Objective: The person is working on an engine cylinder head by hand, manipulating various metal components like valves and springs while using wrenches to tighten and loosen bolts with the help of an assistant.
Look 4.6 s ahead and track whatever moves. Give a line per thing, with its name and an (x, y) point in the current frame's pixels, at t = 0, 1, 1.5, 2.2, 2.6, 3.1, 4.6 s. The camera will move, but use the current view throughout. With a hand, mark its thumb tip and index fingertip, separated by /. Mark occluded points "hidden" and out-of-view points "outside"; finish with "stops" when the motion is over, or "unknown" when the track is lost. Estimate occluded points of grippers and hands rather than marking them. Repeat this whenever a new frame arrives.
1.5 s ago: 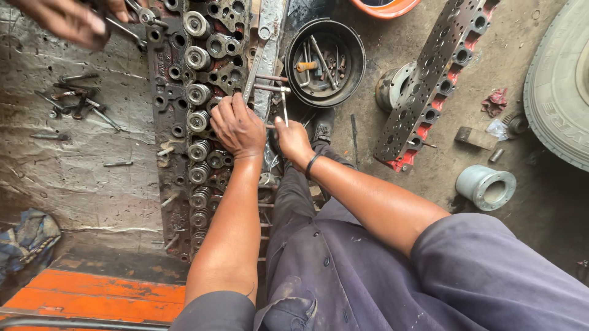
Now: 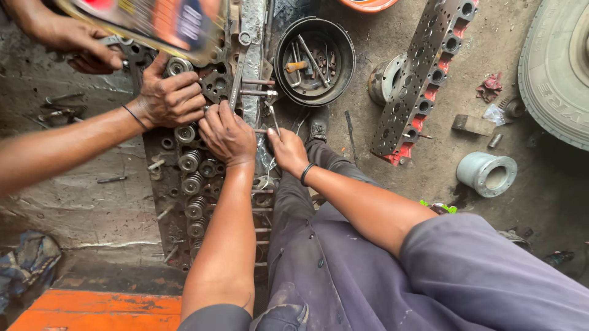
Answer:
silver open-ended wrench: (275, 124) (270, 109) (275, 129) (271, 114) (270, 117) (275, 120) (277, 121)
right hand: (270, 130)/(275, 142) (259, 112)/(263, 118) (270, 134)/(275, 145) (262, 122)/(262, 130) (262, 124)/(266, 128) (269, 125)/(275, 134) (272, 123)/(278, 132)

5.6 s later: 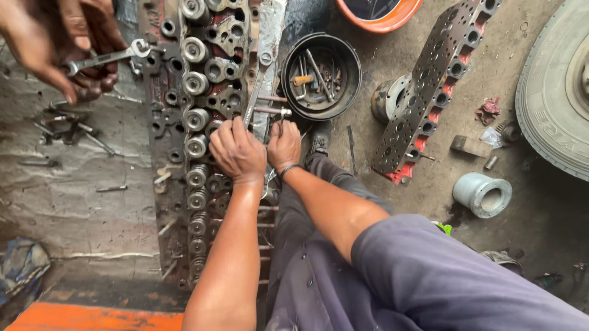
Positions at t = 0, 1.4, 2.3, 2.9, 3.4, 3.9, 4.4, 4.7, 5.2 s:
right hand: (274, 124)/(276, 127) (276, 125)/(279, 127) (274, 131)/(275, 150) (274, 123)/(279, 130) (278, 132)/(280, 153) (276, 123)/(281, 129) (278, 135)/(279, 154) (272, 126)/(272, 143) (283, 128)/(290, 134)

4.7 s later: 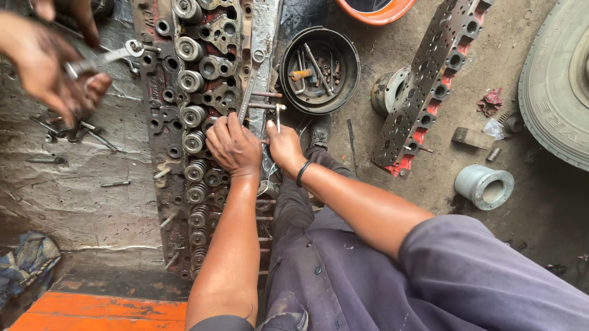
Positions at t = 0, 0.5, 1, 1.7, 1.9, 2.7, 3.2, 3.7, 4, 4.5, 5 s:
silver open-ended wrench: (279, 126) (284, 122) (279, 125) (285, 128) (282, 138) (291, 134) (278, 126) (305, 128) (285, 141) (287, 130) (285, 125)
right hand: (268, 119)/(268, 137) (279, 121)/(286, 128) (270, 123)/(271, 138) (276, 129)/(282, 136) (277, 142)/(278, 150) (289, 137)/(294, 138) (269, 126)/(268, 144) (302, 129)/(311, 135) (277, 145)/(278, 156) (284, 125)/(281, 136) (281, 133)/(287, 131)

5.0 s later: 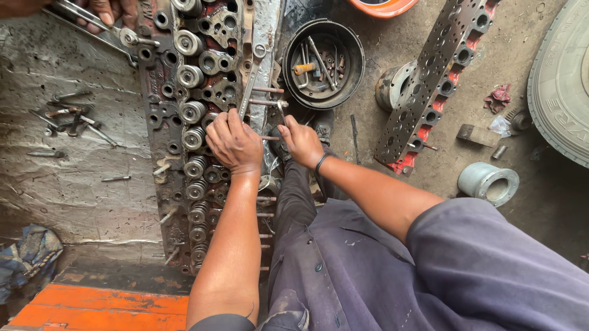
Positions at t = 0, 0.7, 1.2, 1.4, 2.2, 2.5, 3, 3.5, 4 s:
silver open-ended wrench: (284, 120) (293, 88) (289, 127) (281, 128) (326, 84) (297, 96) (297, 94) (295, 92) (299, 88)
right hand: (280, 127)/(286, 126) (305, 89)/(308, 80) (289, 140)/(293, 155) (276, 138)/(278, 153) (302, 87)/(298, 99) (282, 91)/(289, 116) (279, 99)/(281, 112) (279, 96)/(282, 112) (282, 99)/(285, 100)

